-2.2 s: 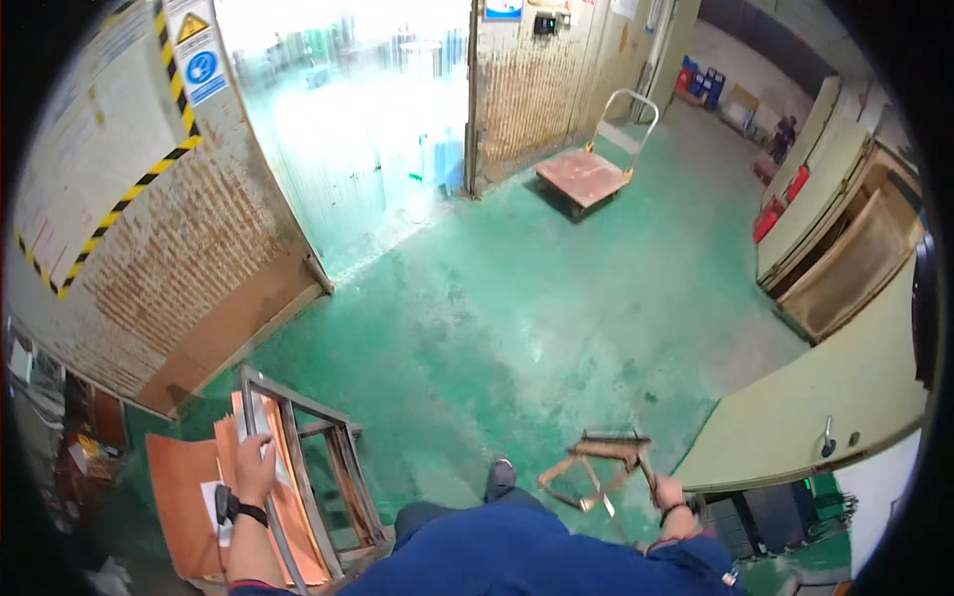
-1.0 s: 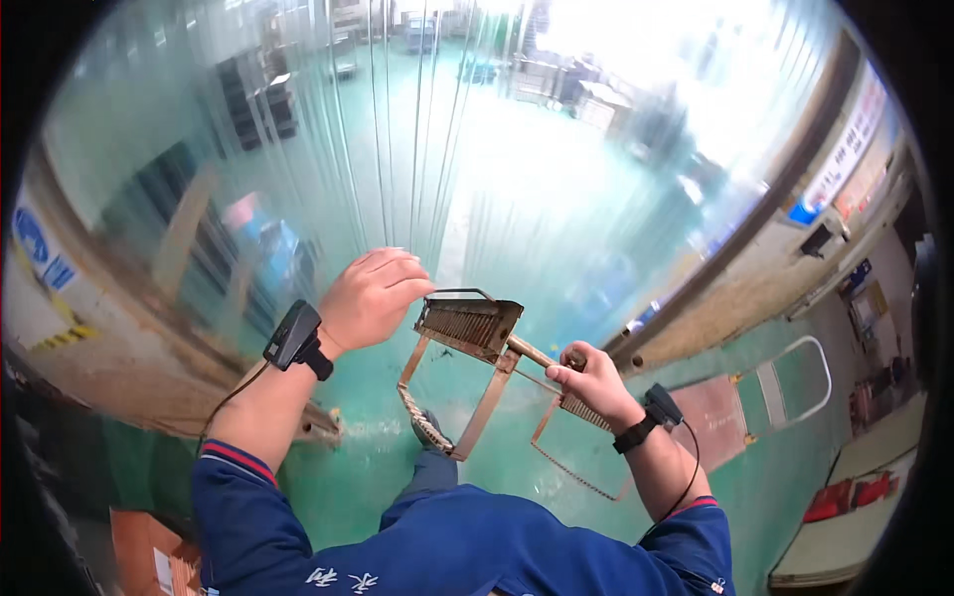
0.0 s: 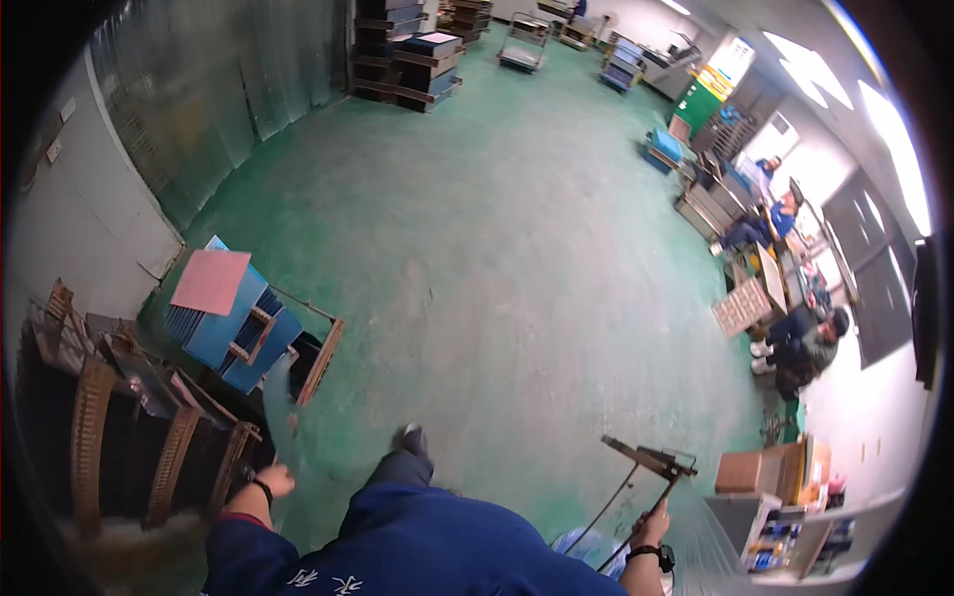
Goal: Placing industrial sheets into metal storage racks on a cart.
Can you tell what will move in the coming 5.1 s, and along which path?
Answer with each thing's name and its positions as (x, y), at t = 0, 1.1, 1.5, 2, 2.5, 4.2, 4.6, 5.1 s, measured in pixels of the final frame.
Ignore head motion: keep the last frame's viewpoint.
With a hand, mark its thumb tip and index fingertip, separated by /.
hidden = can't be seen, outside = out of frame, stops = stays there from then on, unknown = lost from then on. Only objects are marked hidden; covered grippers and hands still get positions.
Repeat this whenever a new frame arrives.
slotted metal rack: (623, 514) (544, 184) (444, 101) (314, 57) (280, 42) (310, 22) (260, 2) (235, 14)
clear plastic strip curtain: (224, 82) (224, 82) (224, 82) (224, 82) (229, 55) (224, 12) stops
left hand: (287, 490)/(281, 483) (318, 267)/(311, 275) (318, 125)/(314, 130) (294, 175)/(291, 188) (255, 97)/(250, 105) (254, 27)/(253, 27) (261, 14)/(257, 13) (236, 21)/(235, 23)
right hand: (667, 502)/(654, 512) (559, 164)/(563, 174) (456, 87)/(463, 89) (316, 49)/(323, 49) (276, 26)/(280, 30) outside outside (235, 6)/(235, 7)

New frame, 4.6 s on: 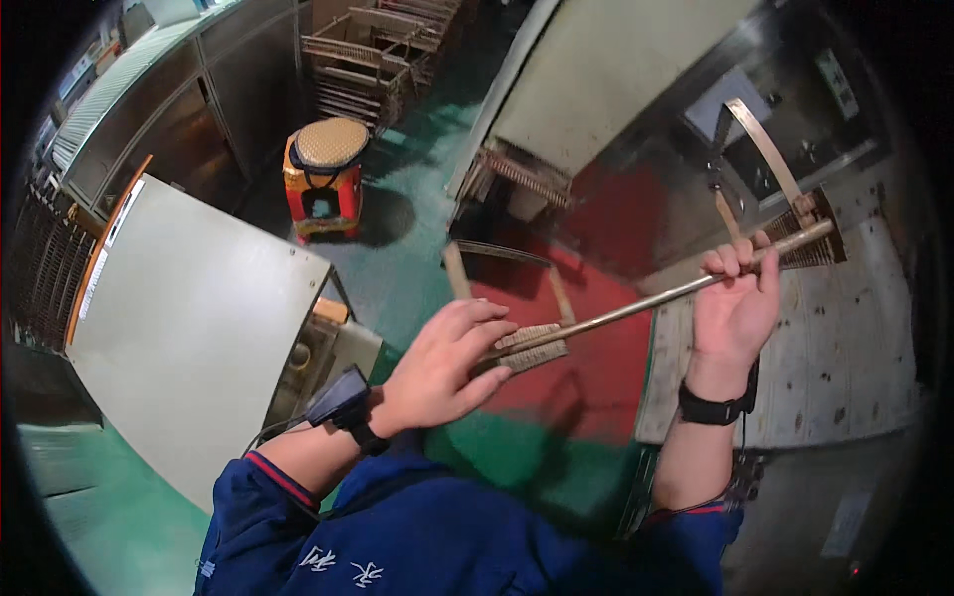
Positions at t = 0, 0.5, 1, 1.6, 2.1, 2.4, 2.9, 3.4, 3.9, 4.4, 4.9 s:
slotted metal rack: (634, 268) (509, 117) (373, 61) (175, 199) (161, 252) (157, 274) (134, 254) (160, 313) (181, 329) (162, 300) (150, 154)
left hand: (502, 370)/(512, 324) (443, 178)/(430, 177) (301, 141)/(296, 147) (74, 351)/(71, 371) (228, 357)/(206, 383) (222, 360)/(202, 384) (121, 368)/(116, 401) (78, 374)/(95, 399) (95, 406)/(102, 424) (58, 374)/(67, 399) (174, 141)/(158, 143)
right hand: (774, 251)/(758, 238) (575, 58)/(578, 69) (450, 103)/(438, 117) (218, 103)/(211, 115) (160, 177)/(162, 185) (156, 180)/(159, 185) (175, 154)/(164, 182) (117, 117)/(96, 128) (115, 121)/(95, 132) (116, 116)/(95, 127) (107, 124)/(87, 133)

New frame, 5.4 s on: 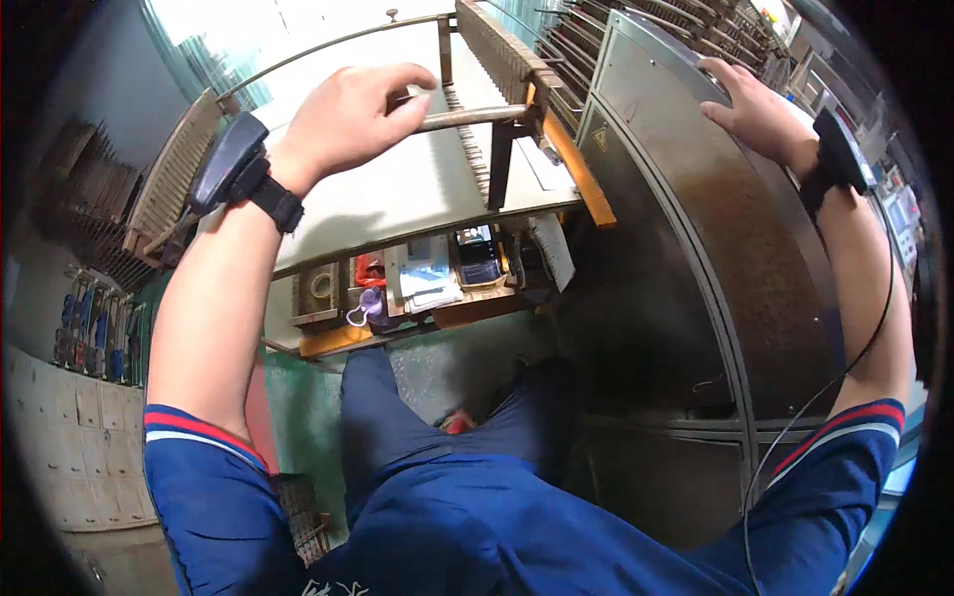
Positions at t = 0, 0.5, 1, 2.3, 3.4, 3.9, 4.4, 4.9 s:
slotted metal rack: (350, 142) (377, 143) (366, 137) (347, 121) (343, 161) (367, 205) (316, 207) (316, 207)
bunch of gray-blue drilled sheets: hidden hidden hidden hidden hidden hidden outside (197, 4)
left hand: (420, 100)/(431, 84) (423, 123)/(423, 116) (439, 122)/(422, 115) (436, 108)/(418, 117) (284, 188)/(272, 175) (232, 279)/(227, 258) unknown

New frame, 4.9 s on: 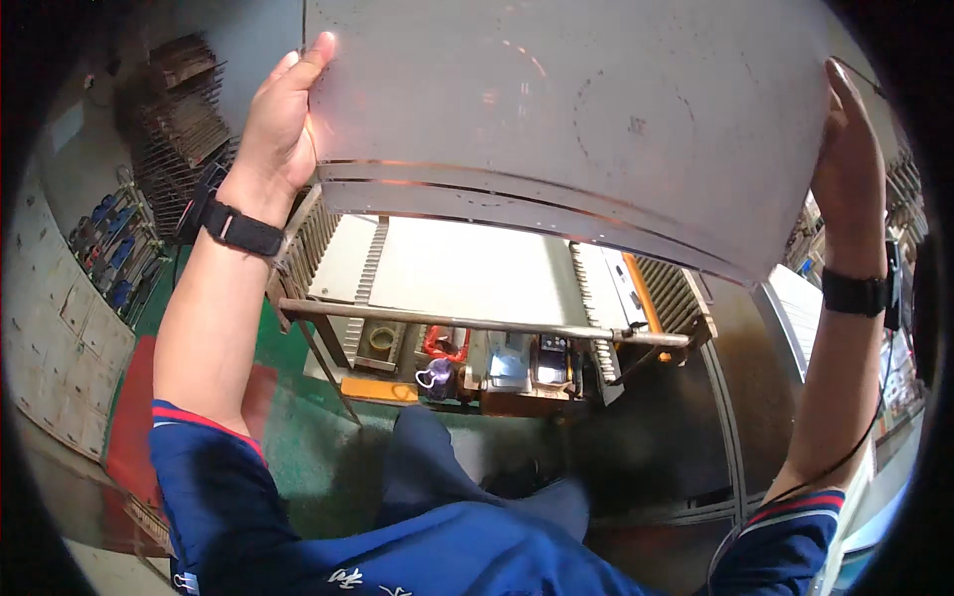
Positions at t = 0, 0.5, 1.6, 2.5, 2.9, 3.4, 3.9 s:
bunch of gray-blue drilled sheets: (566, 104) (510, 75) (499, 117) (497, 94) (486, 100) (484, 104) (491, 109)
left hand: (327, 46)/(349, 47) (301, 49)/(316, 51) (358, 80)/(368, 83) (373, 38)/(384, 37) (380, 48)/(386, 46) (363, 59)/(366, 63) (378, 62)/(380, 67)
right hand: (819, 77)/(784, 58) (704, 174)/(707, 140) (625, 166)/(623, 158) (615, 124)/(615, 123) (606, 127)/(606, 129) (592, 139)/(595, 140) (590, 152)/(593, 156)

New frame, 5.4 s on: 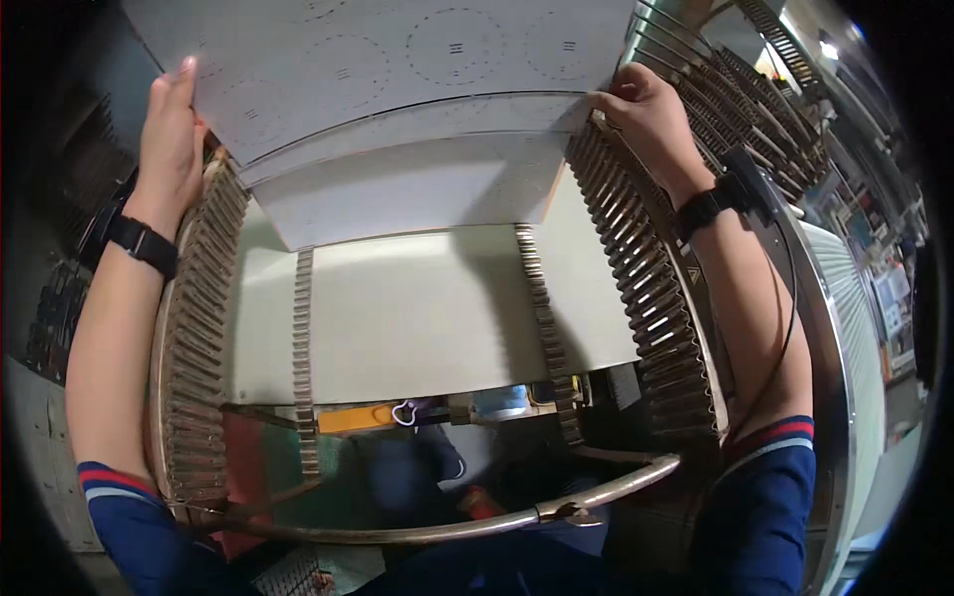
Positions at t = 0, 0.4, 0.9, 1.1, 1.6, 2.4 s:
slotted metal rack: (425, 335) (425, 335) (425, 335) (425, 335) (430, 317) (403, 194)
bunch of gray-blue drilled sheets: (395, 89) (403, 85) (393, 103) (416, 139) (409, 139) outside
left hand: (192, 61)/(205, 61) (200, 58)/(211, 57) (193, 64)/(206, 62) (202, 58)/(209, 55) (245, 162)/(232, 141) (126, 125)/(95, 103)
right hand: (596, 97)/(605, 92) (612, 86)/(609, 96) (594, 83)/(608, 100) (610, 69)/(618, 82) (617, 89)/(618, 110) (696, 95)/(685, 121)

